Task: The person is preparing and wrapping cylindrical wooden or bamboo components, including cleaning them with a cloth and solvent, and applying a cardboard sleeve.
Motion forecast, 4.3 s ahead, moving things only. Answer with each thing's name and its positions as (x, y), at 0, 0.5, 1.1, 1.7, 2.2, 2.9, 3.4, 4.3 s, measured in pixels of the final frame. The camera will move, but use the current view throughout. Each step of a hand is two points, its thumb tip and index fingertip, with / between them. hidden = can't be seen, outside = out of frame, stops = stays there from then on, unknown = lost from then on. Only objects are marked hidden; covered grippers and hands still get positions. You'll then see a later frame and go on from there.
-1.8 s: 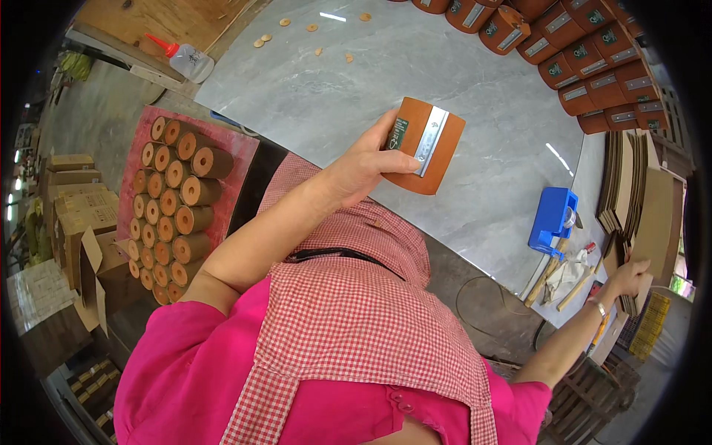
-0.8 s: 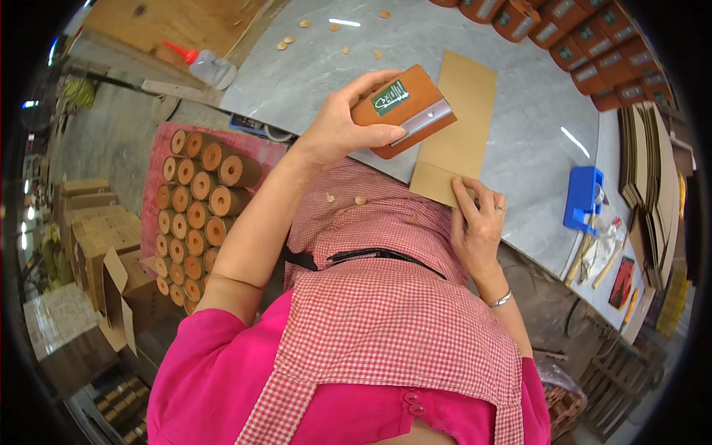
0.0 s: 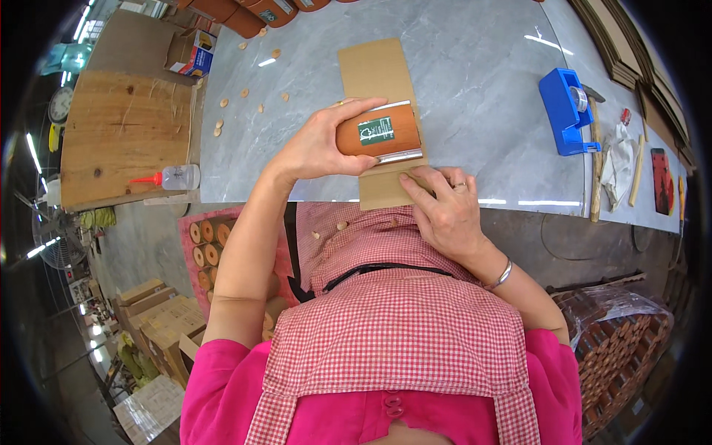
orange wooden cylinder with metal strips and green label: (379, 132) (385, 130) (389, 124) (379, 110) (378, 104) (373, 82) (370, 107) (373, 101)
left hand: (370, 165)/(384, 106) (376, 160)/(393, 103) (389, 148)/(394, 98) (379, 127)/(377, 93) (372, 86)/(368, 66) (353, 122)/(363, 60) (342, 92)/(373, 67) (342, 94)/(373, 67)
right hand: (419, 203)/(408, 180) (421, 172)/(417, 164) (419, 149)/(407, 102) (406, 139)/(393, 83) (379, 129)/(370, 75) (375, 111)/(386, 68) (373, 127)/(372, 87) (378, 131)/(373, 82)

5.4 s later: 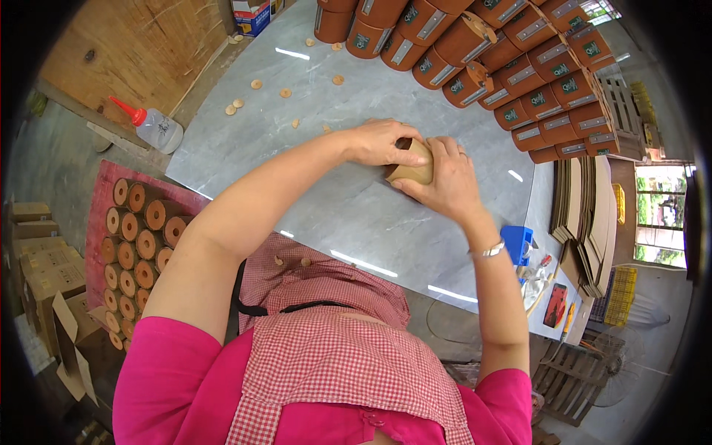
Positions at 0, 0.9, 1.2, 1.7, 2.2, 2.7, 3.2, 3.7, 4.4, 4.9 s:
orange wooden cylinder with metal strips and green label: (413, 162) (432, 159) (421, 198) (386, 263) (387, 291) (410, 256) (412, 231) (422, 258) (534, 235) (528, 240)
brown cardboard sleeve strip: (414, 164) (431, 161) (417, 206) (379, 290) (393, 290) (410, 256) (412, 231) (412, 265) (534, 235) (528, 240)
left hand: (418, 168)/(419, 148) (432, 170)/(422, 154) (431, 228)/(421, 177) (369, 305)/(388, 241) (389, 247)/(407, 266) (416, 253)/(425, 243) (422, 246)/(418, 201) (415, 288)/(423, 228) (545, 243)/(535, 230) (537, 253)/(532, 234)
right hand: (397, 191)/(427, 148) (418, 139)/(417, 143) (433, 202)/(421, 171) (380, 305)/(401, 237) (390, 317)/(404, 279) (422, 289)/(409, 273) (407, 263)/(432, 213) (432, 266)/(441, 234) (519, 262)/(506, 263) (520, 275)/(513, 283)

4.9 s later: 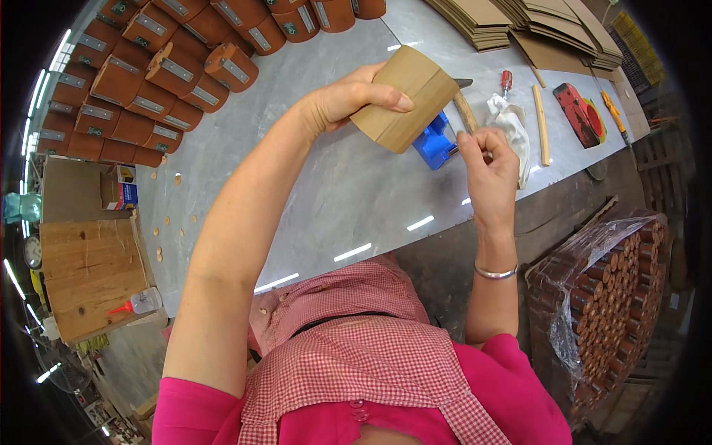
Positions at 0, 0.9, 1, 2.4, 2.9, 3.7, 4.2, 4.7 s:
orange wooden cylinder with metal strips and green label: (404, 99) (334, 183) (326, 194) (250, 269) (223, 290) (208, 417) (226, 405) (235, 409)
brown cardboard sleeve strip: (404, 99) (338, 180) (330, 191) (254, 266) (227, 287) (209, 413) (227, 404) (237, 407)
piece of clear tape: (454, 136) (447, 166) (430, 176) (326, 206) (292, 229) (225, 324) hidden hidden
left hand: (410, 105)/(420, 83) (390, 158)/(383, 106) (387, 170)/(376, 115) (307, 207)/(331, 179) (255, 222)/(310, 199) (222, 339)/(233, 308) (232, 410)/(218, 395) (247, 414)/(233, 406)
right hand: (458, 139)/(463, 154) (435, 183)/(444, 196) (421, 188)/(433, 201) (327, 213)/(350, 218) (308, 228)/(344, 220) (237, 314)/(242, 304) (271, 303)/(276, 300) (274, 300)/(281, 296)

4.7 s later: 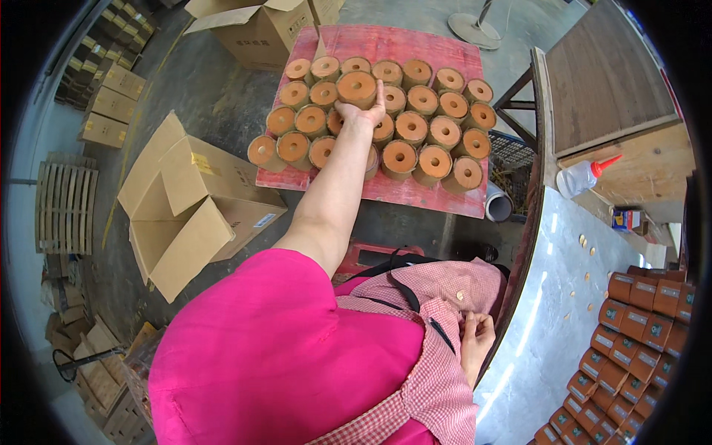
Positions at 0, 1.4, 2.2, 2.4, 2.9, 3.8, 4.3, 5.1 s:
orange wooden cylinder with metal strips and green label: (356, 90) (377, 108) stops
brown cardboard sleeve strip: (356, 95) (375, 109) stops
orange wooden cylinder with metal strips and green label: (583, 386) (565, 395) (496, 419) (497, 416) (519, 404) (507, 408) stops
white cloth: outside outside outside outside (456, 428) outside stops
left hand: (335, 94)/(356, 81) (502, 370)/(534, 353) (470, 420)/(518, 416) (471, 417)/(519, 414) (496, 409)/(546, 401) (483, 405)/(536, 410) (478, 412)/(526, 412) (475, 409)/(523, 406)
right hand: (470, 314)/(468, 322) (564, 386)/(569, 405) outside outside (447, 426)/(467, 431) (477, 430)/outside (485, 423)/(514, 424) (481, 402)/(516, 408)

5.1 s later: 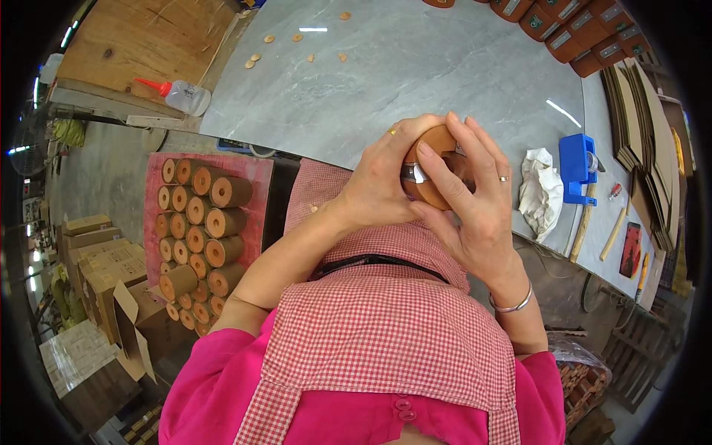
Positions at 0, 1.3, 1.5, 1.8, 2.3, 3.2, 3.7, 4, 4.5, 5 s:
orange wooden cylinder with metal strips and green label: (439, 167) (442, 198) (437, 164) (391, 130) (376, 118) (411, 102) (417, 104) (406, 112) (417, 128) (418, 125)
white cloth: (541, 192) (541, 192) (541, 192) (541, 192) (541, 192) (432, 72) (408, 146) (463, 162) (502, 85) (450, 93)
left hand: (447, 202)/(443, 122) (443, 218)/(454, 154) (448, 210)/(433, 128) (340, 100)/(393, 109) (337, 95)/(380, 94) (374, 76)/(414, 79) (376, 81)/(432, 92) (360, 84)/(410, 90) (372, 88)/(418, 97) (377, 85)/(424, 93)
right hand: (416, 208)/(421, 151) (430, 178)/(445, 139) (473, 153)/(465, 128) (468, 160)/(463, 134) (395, 212)/(407, 159) (429, 76)/(434, 56) (408, 177)/(391, 161) (469, 188)/(456, 163) (485, 99)/(494, 75) (435, 116)/(433, 89)

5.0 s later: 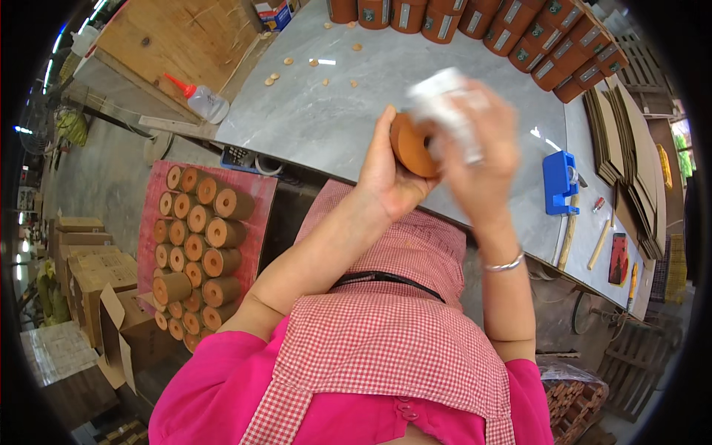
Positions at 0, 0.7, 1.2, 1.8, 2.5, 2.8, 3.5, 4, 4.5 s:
orange wooden cylinder with metal strips and green label: (418, 142) (384, 137) (325, 149) (349, 141) (337, 134) (409, 128) (423, 141) (427, 143) (410, 138)
white cloth: (447, 109) (529, 193) stops
brown cardboard sleeve strip: hidden (630, 129) (610, 130) (648, 125) (411, 116) (419, 108) (444, 101) (454, 93) (476, 94)
left hand: (386, 106)/(424, 115) (357, 103)/(393, 115) (295, 124)/(332, 125) (317, 113)/(357, 122) (333, 135)/(344, 121) (405, 161)/(408, 101) (413, 169)/(429, 121) (416, 168)/(434, 121) (418, 149)/(421, 115)
right hand: (435, 129)/(434, 106) (539, 178)/(565, 166) (601, 157)/(618, 170) (618, 175)/(637, 192) (423, 212)/(434, 183) (422, 213)/(427, 189) (416, 212)/(423, 193) (424, 205)/(425, 191) (435, 173)/(442, 173)

